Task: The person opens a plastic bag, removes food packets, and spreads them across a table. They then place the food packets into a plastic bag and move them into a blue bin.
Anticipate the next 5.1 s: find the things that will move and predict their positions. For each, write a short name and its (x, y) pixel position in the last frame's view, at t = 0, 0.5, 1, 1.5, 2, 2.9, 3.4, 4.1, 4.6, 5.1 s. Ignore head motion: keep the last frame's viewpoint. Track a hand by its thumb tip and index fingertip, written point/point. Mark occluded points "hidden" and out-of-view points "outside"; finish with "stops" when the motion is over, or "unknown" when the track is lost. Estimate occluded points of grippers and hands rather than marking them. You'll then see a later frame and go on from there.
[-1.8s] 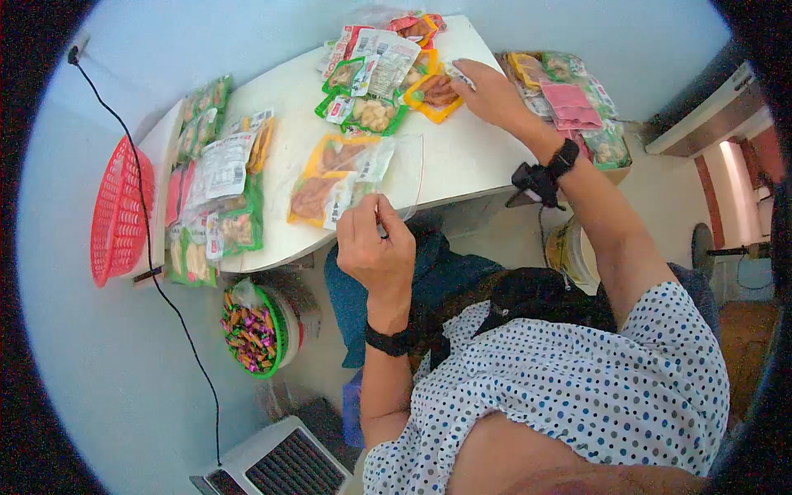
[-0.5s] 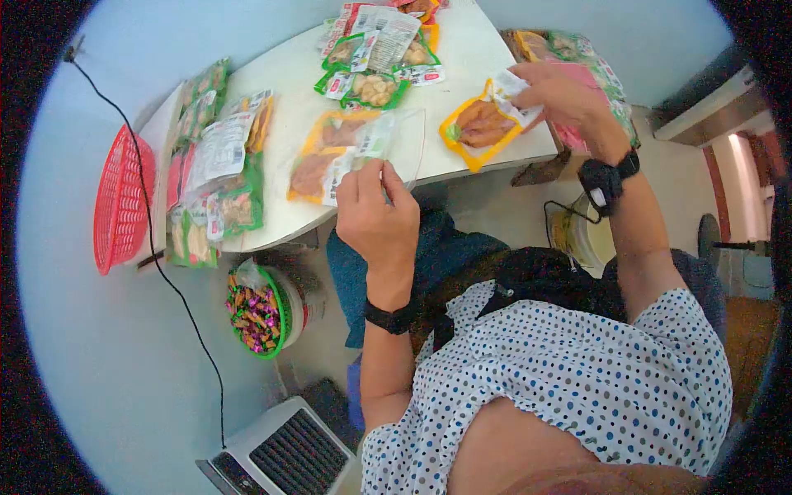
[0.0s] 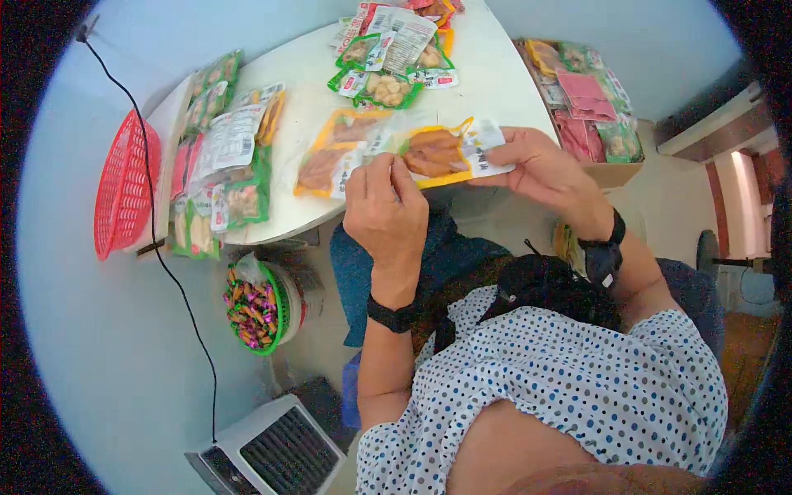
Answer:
clear zip bag with yellow packets: (365, 153) (358, 153) (360, 154) (371, 156) (317, 196) (373, 301) (380, 301) (373, 319) (403, 324) (419, 318)
yellow-edged meat packet: (448, 153) (377, 134) (364, 127) (365, 129) (356, 192) (409, 292) (404, 295) hidden hidden hidden
yellow-edged meat packet: (329, 172) (321, 174) (325, 173) (332, 172) (314, 232) (387, 334) (382, 330) hidden hidden hidden
left hand: (394, 160)/(392, 159) (400, 164)/(396, 160) (421, 181)/(414, 174) (399, 212)/(399, 181) (229, 263)/(237, 225) (300, 335)/(318, 313) (336, 319)/(316, 307) (333, 327)/(324, 330) (381, 310)/(377, 312) (397, 316)/(400, 316)
right hand: (489, 150)/(465, 140) (409, 146)/(385, 130) (396, 137)/(387, 138) (459, 123)/(430, 111) (381, 124)/(370, 105) (353, 241)/(358, 251) (349, 260)/(363, 275) (393, 307)/(382, 298) (451, 332)/(428, 324) (444, 315)/(400, 299)

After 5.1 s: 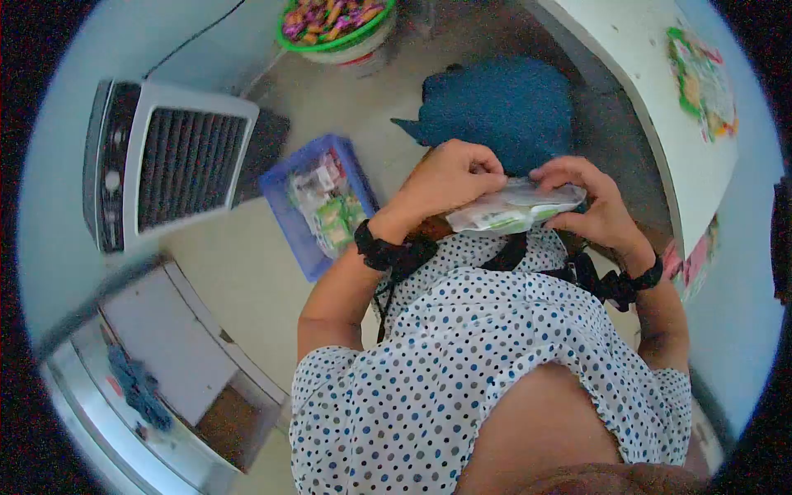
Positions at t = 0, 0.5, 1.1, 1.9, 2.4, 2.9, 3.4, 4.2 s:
clear zip bag with yellow packets: (514, 207) (513, 196) (657, 164) (733, 127) hidden hidden hidden hidden
yellow-edged meat packet: hidden (545, 188) (610, 153) (669, 107) hidden hidden hidden hidden
yellow-edged meat packet: hidden (481, 191) (565, 134) (633, 70) hidden hidden hidden hidden
left hand: (501, 181)/(496, 183) (420, 137)/(442, 153) (528, 68)/(534, 66) (646, 57)/(634, 47) unknown
right hand: (551, 234)/(541, 175) (547, 191)/(539, 182) (622, 136)/(607, 121) (698, 104)/(681, 94) (769, 167)/(761, 156) (757, 189)/(760, 193) (754, 171)/(756, 172) (751, 165)/(756, 168)

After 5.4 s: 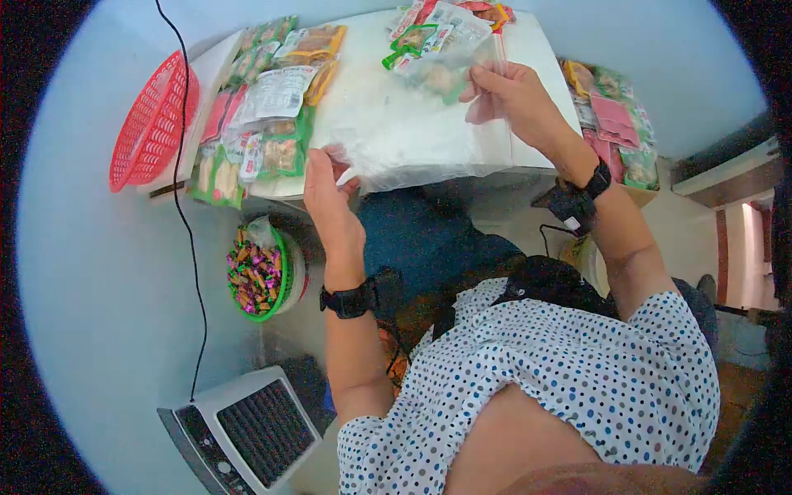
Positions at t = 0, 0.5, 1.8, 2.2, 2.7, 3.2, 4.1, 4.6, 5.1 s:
clear zip bag with red seal line: (421, 124) (417, 170) (427, 121) (428, 123) (425, 124) (433, 114) (418, 123) (429, 132) (433, 135)
green-edged food packet: (420, 40) (420, 40) (420, 40) (420, 40) (420, 40) (420, 40) (420, 40) (420, 40) (451, 42)
white-backed printed food packet: (463, 32) (463, 32) (463, 32) (463, 32) (463, 32) (463, 32) (463, 32) (480, 30) (493, 29)
left hand: (316, 151)/(333, 148) (301, 153)/(318, 151) (479, 145)/(466, 144) (472, 141)/(465, 142) (471, 145)/(461, 145) (447, 134)/(442, 137) (442, 153)/(431, 137) (455, 150)/(453, 147) (458, 154)/(454, 150)
right hand: (474, 69)/(465, 81) (472, 111)/(472, 119) (469, 112)/(476, 126) (473, 126)/(472, 132) (474, 129)/(471, 135) (473, 138)/(479, 133) (471, 146)/(449, 143) (461, 46)/(481, 42) (472, 62)/(440, 39)

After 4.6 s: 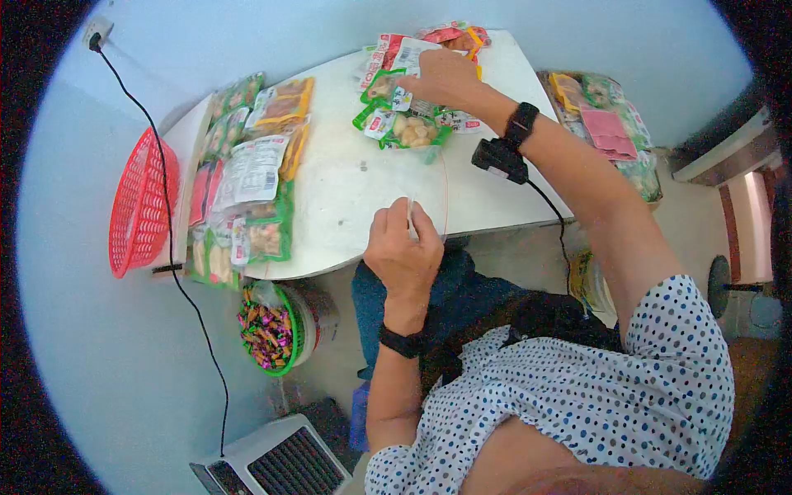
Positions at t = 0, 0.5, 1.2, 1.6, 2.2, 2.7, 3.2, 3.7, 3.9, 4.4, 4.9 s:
clear zip bag with red seal line: (381, 192) (385, 194) (379, 187) (377, 182) (368, 180) (366, 196) (381, 203) stops
green-edged food packet: (387, 88) (388, 88) (457, 98) (453, 181) (345, 206) (338, 213) (346, 214) stops
green-edged food packet: (408, 130) (408, 130) (408, 130) (408, 130) (408, 130) (408, 130) (408, 130) (431, 142) (434, 150) (467, 173) (502, 185)
white-backed printed food packet: (434, 68) (437, 58) (404, 84) stops
left hand: (410, 205)/(408, 202) (413, 209)/(409, 205) (407, 200)/(402, 206) (407, 192)/(402, 192) (406, 187)/(394, 178) (405, 194)/(399, 189) (418, 217)/(417, 211) (421, 219)/(420, 216) (412, 212)/(412, 209) (416, 213)/(414, 210) (420, 202)/(418, 198)
right hand: (407, 84)/(428, 73) (422, 99)/(384, 81) (474, 66)/(464, 73) (482, 144)/(456, 149) (394, 219)/(377, 207) (387, 220)/(373, 212) (431, 125)/(429, 115) (452, 158)/(448, 143) (477, 160)/(470, 151) (457, 177)/(430, 136) (494, 177)/(514, 155)

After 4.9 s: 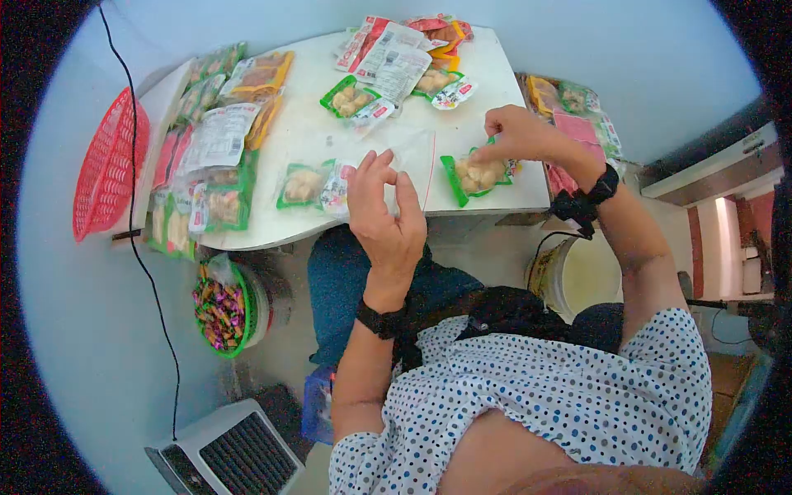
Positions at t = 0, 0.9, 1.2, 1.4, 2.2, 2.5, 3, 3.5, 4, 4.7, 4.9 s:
clear zip bag with red seal line: (356, 176) (351, 178) (342, 176) (338, 170) (351, 168) (349, 166) (354, 164) (357, 168) (364, 167) (363, 159) (349, 167)
green-edged food packet: (483, 171) (473, 178) (445, 162) (418, 156) (333, 144) (326, 144) stops
green-edged food packet: (358, 104) (358, 104) (358, 104) (358, 104) (358, 104) (358, 104) (358, 104) (360, 95) (459, 109) (469, 165) (439, 171)
left hand: (400, 176)/(397, 172) (404, 167)/(400, 166) (405, 172)/(401, 159) (407, 171)/(398, 162) (422, 172)/(418, 168) (415, 170)/(410, 162) (419, 182)/(412, 175) (419, 203)/(416, 203) (420, 192)/(415, 193) (414, 182)/(407, 177) (410, 180)/(402, 167)
right hand: (477, 160)/(499, 142) (486, 153)/(484, 151) (465, 148)/(443, 141) (441, 154)/(418, 144) (373, 178)/(367, 178) (375, 169)/(376, 172) (418, 91)/(422, 104) (383, 98)/(400, 104) (486, 102)/(489, 90) (496, 136)/(482, 133) (466, 141)/(452, 139)

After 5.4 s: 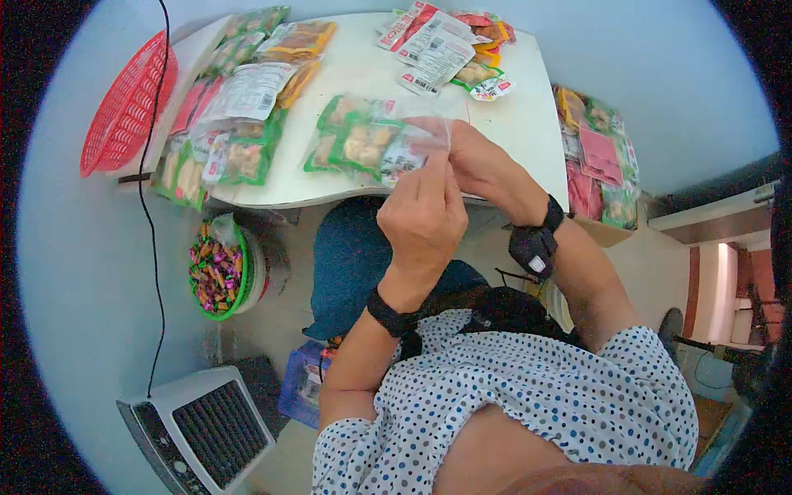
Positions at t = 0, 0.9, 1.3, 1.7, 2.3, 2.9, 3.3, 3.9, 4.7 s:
clear zip bag with red seal line: (377, 139) (402, 142) (403, 149) (413, 151) (398, 145) (398, 139) (398, 137) (413, 151) (392, 135)
green-edged food packet: (381, 148) (352, 160) (352, 160) (352, 160) (352, 160) (352, 160) (352, 160) (366, 161) hidden
green-edged food packet: (483, 80) (483, 80) (485, 82) (504, 86) (492, 168) (403, 128) (370, 114) (386, 116) hidden
left hand: (445, 169)/(441, 155) (445, 170)/(445, 157) (455, 182)/(440, 168) (467, 172)/(454, 155) (453, 158)/(450, 146) (459, 156)/(455, 140) (472, 161)/(470, 138) (447, 231)/(448, 190) (371, 175)/(365, 141)
right hand: (411, 135)/(391, 122) (434, 154)/(420, 153) (503, 78)/(515, 102) (522, 83)/(524, 83) (520, 159)/(501, 155) (435, 137)/(420, 135) (400, 115)/(398, 122) (463, 147)/(452, 141) (454, 107)/(446, 98)

